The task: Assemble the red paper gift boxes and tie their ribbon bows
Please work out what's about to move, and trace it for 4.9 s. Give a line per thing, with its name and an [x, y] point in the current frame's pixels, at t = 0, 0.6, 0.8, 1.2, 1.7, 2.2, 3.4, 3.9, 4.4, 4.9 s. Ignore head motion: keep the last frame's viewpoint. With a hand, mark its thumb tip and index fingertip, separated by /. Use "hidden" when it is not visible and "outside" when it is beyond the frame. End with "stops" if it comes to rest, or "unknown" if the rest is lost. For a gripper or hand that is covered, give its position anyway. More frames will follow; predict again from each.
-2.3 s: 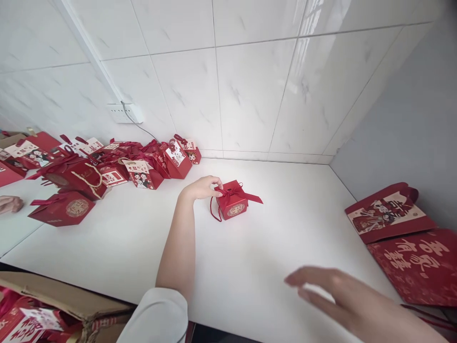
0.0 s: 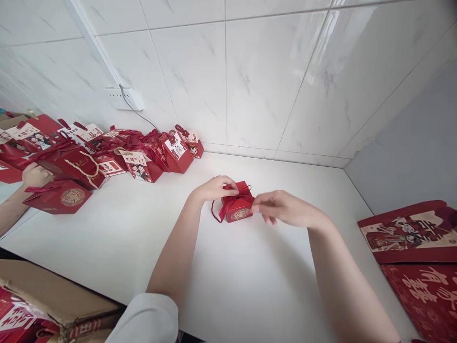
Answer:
left hand: [239, 194]/[238, 194] [241, 196]/[239, 196] [237, 191]/[238, 189] [232, 191]/[232, 188] [236, 195]/[235, 195] [235, 194]/[232, 195] [234, 199]/[230, 201] [235, 200]/[226, 204] unknown
right hand: [255, 208]/[254, 216] [247, 224]/[253, 231] [253, 207]/[261, 219] [249, 189]/[245, 191] [244, 196]/[243, 198] [242, 197]/[241, 199] [241, 201]/[238, 200] [239, 201]/[238, 200] stops

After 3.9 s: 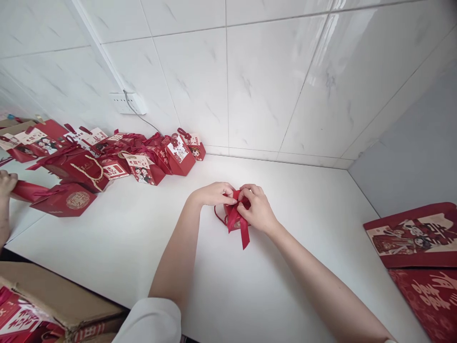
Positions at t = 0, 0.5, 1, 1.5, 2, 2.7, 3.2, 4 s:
right hand: [242, 203]/[240, 202] [243, 203]/[241, 202] [240, 202]/[239, 201] [240, 203]/[239, 204] [252, 191]/[249, 191] [246, 202]/[247, 209] [247, 197]/[246, 205] [251, 196]/[254, 208]

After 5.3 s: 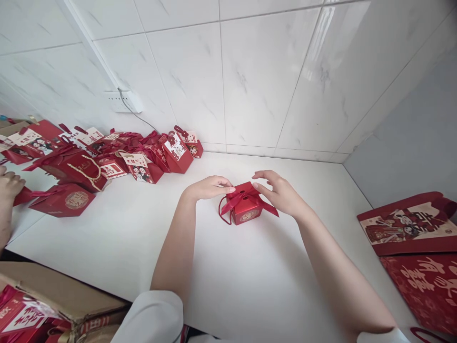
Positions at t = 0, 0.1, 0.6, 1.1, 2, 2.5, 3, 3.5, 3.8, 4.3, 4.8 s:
small red gift box with ribbon bow: [244, 204] [244, 204] [241, 202] [245, 199] [245, 206] [240, 201] [239, 193] [241, 177] stops
left hand: [236, 190]/[235, 192] [237, 188]/[238, 188] [239, 193]/[243, 195] [238, 196]/[244, 195] [249, 204]/[241, 197] [233, 213]/[247, 183] [234, 205]/[234, 165] [232, 184]/[234, 175] stops
right hand: [257, 184]/[253, 180] [252, 189]/[247, 185] [247, 210]/[244, 218] [238, 223]/[225, 213] [267, 229]/[270, 236] [278, 202]/[275, 197] [250, 213]/[245, 182] [254, 188]/[248, 178] stops

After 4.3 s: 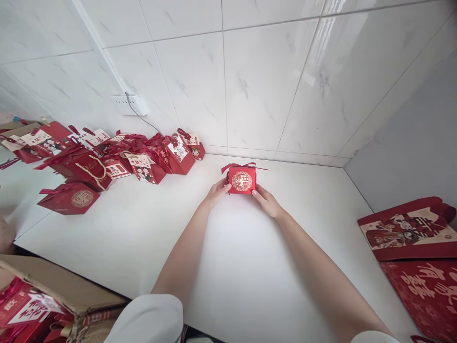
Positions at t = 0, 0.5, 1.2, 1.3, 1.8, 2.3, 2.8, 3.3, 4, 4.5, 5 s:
left hand: [231, 185]/[235, 177] [230, 184]/[234, 177] [231, 184]/[234, 177] [230, 183]/[234, 177] [242, 188]/[239, 175] [232, 180]/[238, 175] [237, 186]/[232, 170] [236, 186]/[232, 170] [241, 186]/[238, 172] [235, 184]/[236, 174] [237, 185]/[238, 176]
right hand: [253, 191]/[249, 182] [252, 192]/[249, 182] [252, 192]/[249, 182] [251, 193]/[250, 182] [247, 196]/[259, 173] [251, 191]/[253, 174] [259, 184]/[256, 173] [259, 185]/[257, 174] [252, 192]/[268, 171] [259, 188]/[257, 178] [257, 189]/[255, 177]

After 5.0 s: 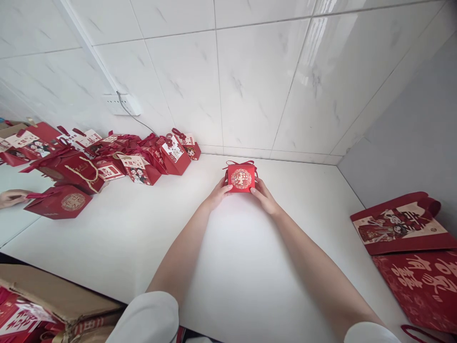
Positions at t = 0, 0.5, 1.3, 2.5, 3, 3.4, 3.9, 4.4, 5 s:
small red gift box with ribbon bow: [241, 177] [241, 177] [242, 176] [239, 174] [232, 173] [242, 181] [242, 185] stops
left hand: [232, 185]/[234, 175] [232, 185]/[234, 175] [230, 180]/[235, 176] [232, 184]/[229, 169] [220, 175]/[231, 173] [232, 191]/[233, 174] [234, 203]/[231, 171] [233, 202]/[231, 171] [234, 197]/[228, 170]
right hand: [253, 188]/[250, 176] [252, 188]/[250, 176] [254, 186]/[251, 176] [249, 192]/[249, 176] [257, 187]/[252, 185] [255, 186]/[251, 176] [245, 198]/[256, 169] stops

